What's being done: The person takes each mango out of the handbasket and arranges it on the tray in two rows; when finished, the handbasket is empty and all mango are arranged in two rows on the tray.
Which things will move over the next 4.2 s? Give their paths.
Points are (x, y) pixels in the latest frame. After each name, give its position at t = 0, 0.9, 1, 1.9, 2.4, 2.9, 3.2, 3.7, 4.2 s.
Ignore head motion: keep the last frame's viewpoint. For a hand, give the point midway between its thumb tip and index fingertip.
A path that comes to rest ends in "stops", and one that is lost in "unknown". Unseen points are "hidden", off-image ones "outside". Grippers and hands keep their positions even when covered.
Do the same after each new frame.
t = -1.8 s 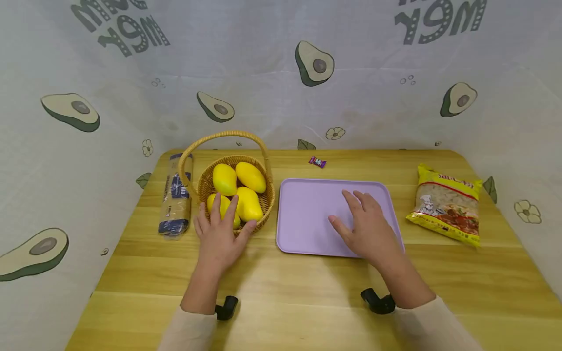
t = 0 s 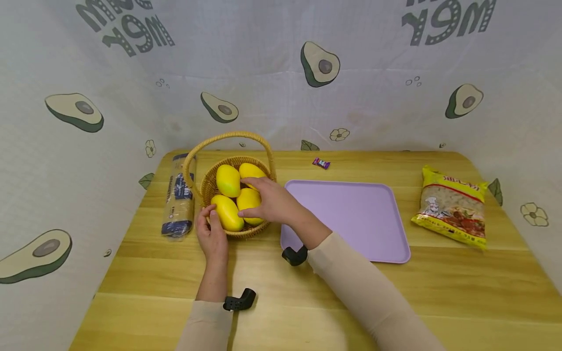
yellow mango: (249, 206) (249, 207) (249, 207) (249, 207) (249, 202) (262, 205) (280, 196) (301, 172) (296, 180)
right hand: (249, 198) (247, 203) (249, 202) (250, 205) (252, 201) (267, 209) (286, 199) (310, 170) (304, 177)

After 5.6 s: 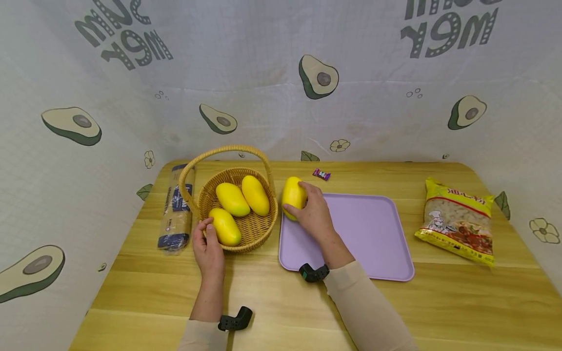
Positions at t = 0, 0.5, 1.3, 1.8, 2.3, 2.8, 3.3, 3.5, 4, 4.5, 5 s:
right hand: (302, 195) (303, 195) (306, 188) (286, 198) (242, 227) (226, 225) stops

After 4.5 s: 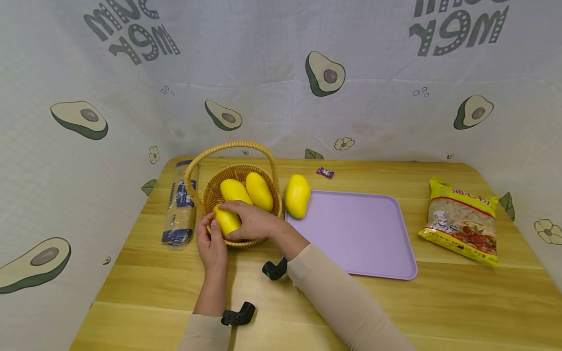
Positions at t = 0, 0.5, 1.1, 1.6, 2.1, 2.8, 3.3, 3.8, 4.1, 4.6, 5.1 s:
yellow mango: (228, 222) (229, 223) (242, 219) (256, 226) (278, 206) (331, 182) (347, 191) (347, 198) (347, 201) stops
right hand: (231, 223) (233, 223) (247, 217) (264, 225) (291, 208) (348, 181) (362, 187) (362, 194) (363, 196) stops

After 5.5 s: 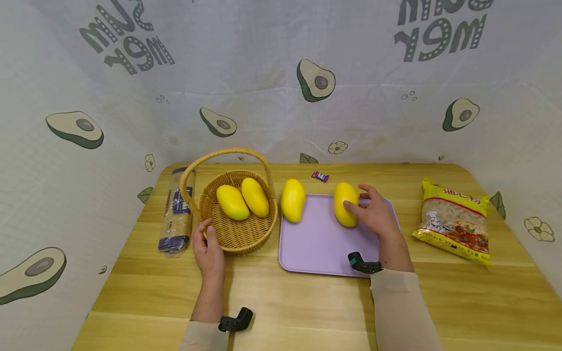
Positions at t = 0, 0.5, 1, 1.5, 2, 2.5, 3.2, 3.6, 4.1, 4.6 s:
yellow mango: (233, 202) (233, 202) (233, 202) (233, 202) (233, 202) (229, 201) (225, 199) stops
right hand: (363, 195) (359, 185) (308, 204) (258, 221) (234, 212) (232, 208) (228, 200) stops

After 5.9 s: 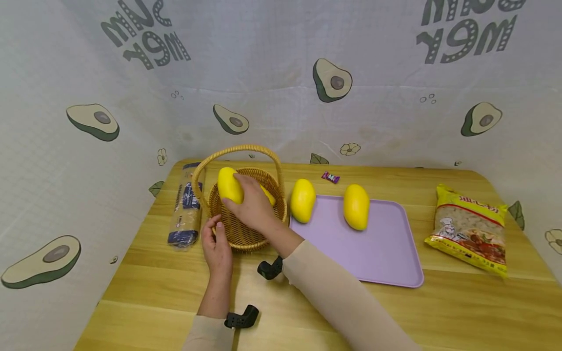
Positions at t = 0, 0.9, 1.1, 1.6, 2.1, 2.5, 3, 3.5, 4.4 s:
yellow mango: (230, 187) (255, 213) (264, 217) (290, 212) (300, 224) (300, 239) (300, 245) stops
right hand: (238, 186) (263, 214) (272, 219) (296, 211) (307, 221) (307, 231) (306, 237) stops

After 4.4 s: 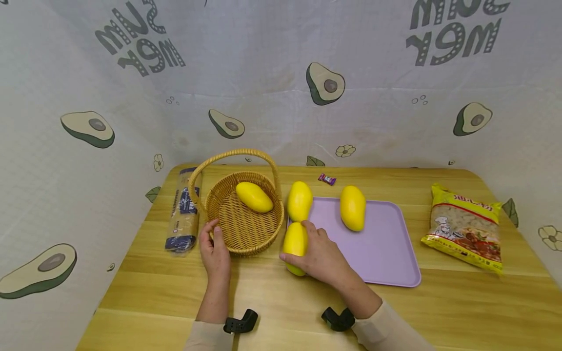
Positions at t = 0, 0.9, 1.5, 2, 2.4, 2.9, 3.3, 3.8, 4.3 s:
right hand: (302, 240) (282, 234) (248, 210) (246, 189) (249, 184) (251, 183) (250, 185) stops

